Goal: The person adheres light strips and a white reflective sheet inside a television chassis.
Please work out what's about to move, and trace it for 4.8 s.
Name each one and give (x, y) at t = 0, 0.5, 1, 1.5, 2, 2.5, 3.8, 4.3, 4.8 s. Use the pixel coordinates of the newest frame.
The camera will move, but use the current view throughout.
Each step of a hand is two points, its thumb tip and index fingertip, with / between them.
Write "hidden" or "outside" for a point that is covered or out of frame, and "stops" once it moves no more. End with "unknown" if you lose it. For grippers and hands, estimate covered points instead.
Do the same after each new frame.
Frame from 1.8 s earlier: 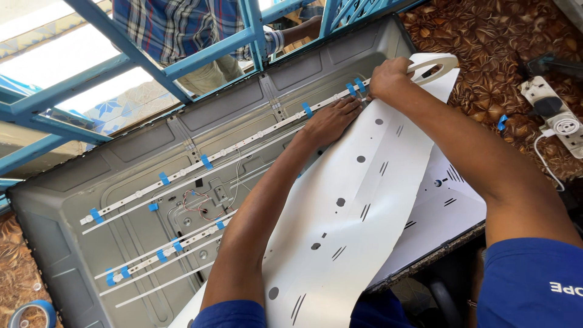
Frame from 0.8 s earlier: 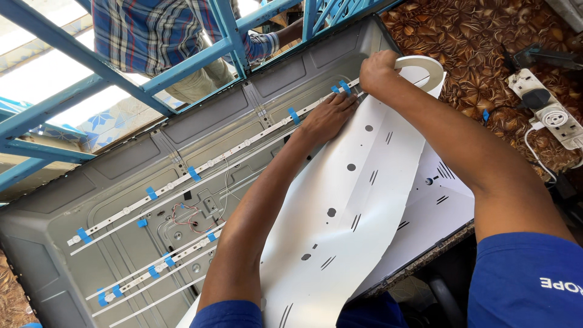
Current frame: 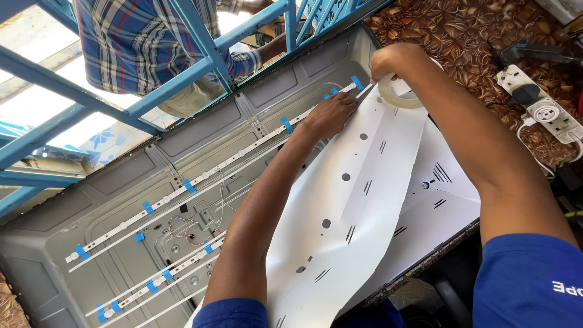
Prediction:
roll of cream double-sided tape: (405, 86) (400, 75) (406, 73) (416, 80) (394, 72) (402, 84) stops
white perforated reflective sheet: (353, 219) (353, 218) (354, 216) (356, 220) (338, 216) (336, 214) (293, 202) (348, 199) (359, 214)
small cutting blade: hidden hidden hidden hidden hidden hidden hidden (504, 210) (493, 211)
left hand: (350, 119)/(364, 107) (349, 115)/(366, 107) (361, 109)/(371, 104) (365, 119)/(383, 107) (342, 116)/(346, 116) (349, 115)/(359, 109) (351, 106)/(353, 98) (348, 116)/(360, 115) (351, 124)/(357, 120)
right hand: (371, 89)/(388, 87) (365, 83)/(369, 71) (370, 80)/(371, 72) (374, 82)/(371, 80) (366, 101)/(364, 100) (546, 207)/(541, 201) (437, 315)/(430, 316) (530, 240)/(522, 235) (504, 207)/(507, 210)

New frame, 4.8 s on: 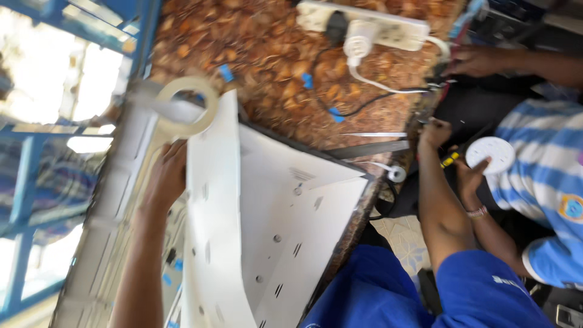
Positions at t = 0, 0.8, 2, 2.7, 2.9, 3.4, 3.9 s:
roll of cream double-sided tape: (187, 106) (187, 106) (187, 106) (187, 106) (187, 106) (221, 95) (179, 102)
white perforated reflective sheet: (255, 241) (274, 256) (267, 262) (269, 259) (267, 261) (267, 255) (271, 256)
small cutting blade: (426, 121) (165, 148) (197, 140) (197, 136) (191, 139) hidden hidden
left hand: (193, 166)/(196, 159) (206, 162)/(209, 160) (197, 167)/(201, 158) (201, 167)/(203, 155) (201, 170)/(204, 159) (198, 172)/(201, 159) (202, 172)/(201, 154)
right hand: (436, 111)/(439, 112) (168, 150)/(164, 149) (208, 140)/(205, 139) (206, 137)/(208, 137) (199, 137)/(199, 137) (236, 83)/(232, 84) (197, 134)/(199, 123)

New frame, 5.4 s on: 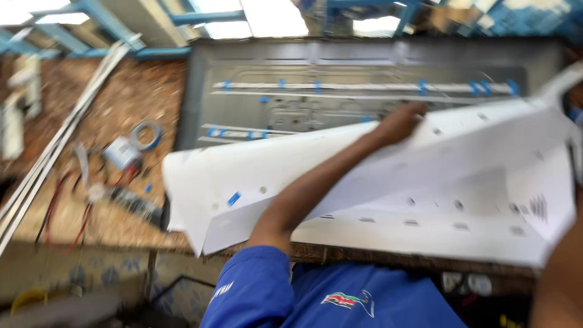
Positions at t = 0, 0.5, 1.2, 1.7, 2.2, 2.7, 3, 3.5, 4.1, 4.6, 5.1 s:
roll of cream double-sided tape: hidden outside (568, 126) (491, 60) (331, 94) (332, 105) (332, 107) (339, 92) (338, 102) (340, 99) (348, 88)
white perforated reflective sheet: (373, 178) (388, 177) (380, 171) (383, 181) (347, 170) stops
left hand: (427, 119)/(439, 112) (408, 124)/(414, 120) (406, 128)/(413, 126) (388, 120)/(391, 117) (305, 86)/(307, 85) (290, 86)/(294, 87) (268, 85)/(269, 84) (243, 87)/(240, 80) (233, 98)/(231, 87) (224, 91)/(222, 81) (212, 90)/(213, 85)
right hand: (573, 94)/(578, 80) outside (549, 136)/outside (476, 83)/(515, 18) (327, 110)/(311, 74) (328, 100)/(323, 79) (342, 128)/(339, 118) (339, 79)/(341, 88) (302, 83)/(308, 82) (306, 94)/(319, 86) (329, 100)/(323, 91)

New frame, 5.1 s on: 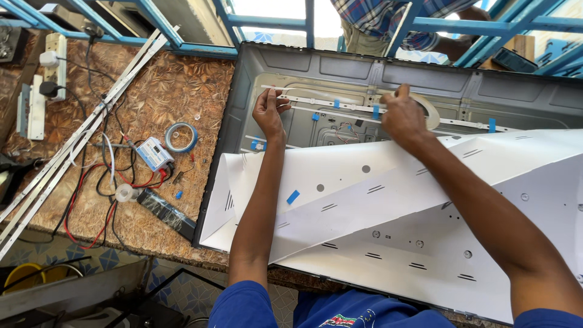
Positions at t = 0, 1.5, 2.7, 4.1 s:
roll of cream double-sided tape: (414, 114) (421, 91) (414, 95) (426, 99)
left hand: (272, 91)/(272, 86) (259, 85)/(261, 83) (266, 86)/(264, 87) (275, 80)/(276, 84)
right hand: (389, 122)/(383, 111) (391, 95)/(385, 96) (380, 98)/(381, 98) (392, 101)/(397, 106)

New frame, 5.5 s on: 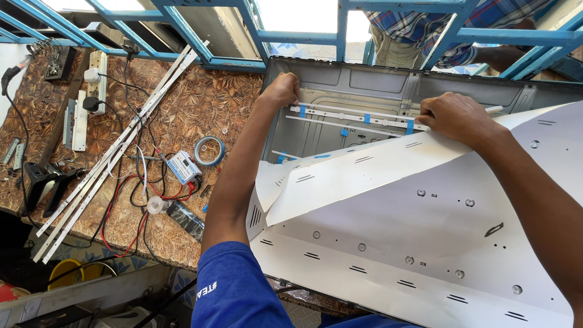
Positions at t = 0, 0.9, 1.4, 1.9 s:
left hand: (294, 108)/(298, 106) (300, 105)/(304, 98) (314, 126)/(318, 111) (323, 125)/(330, 112)

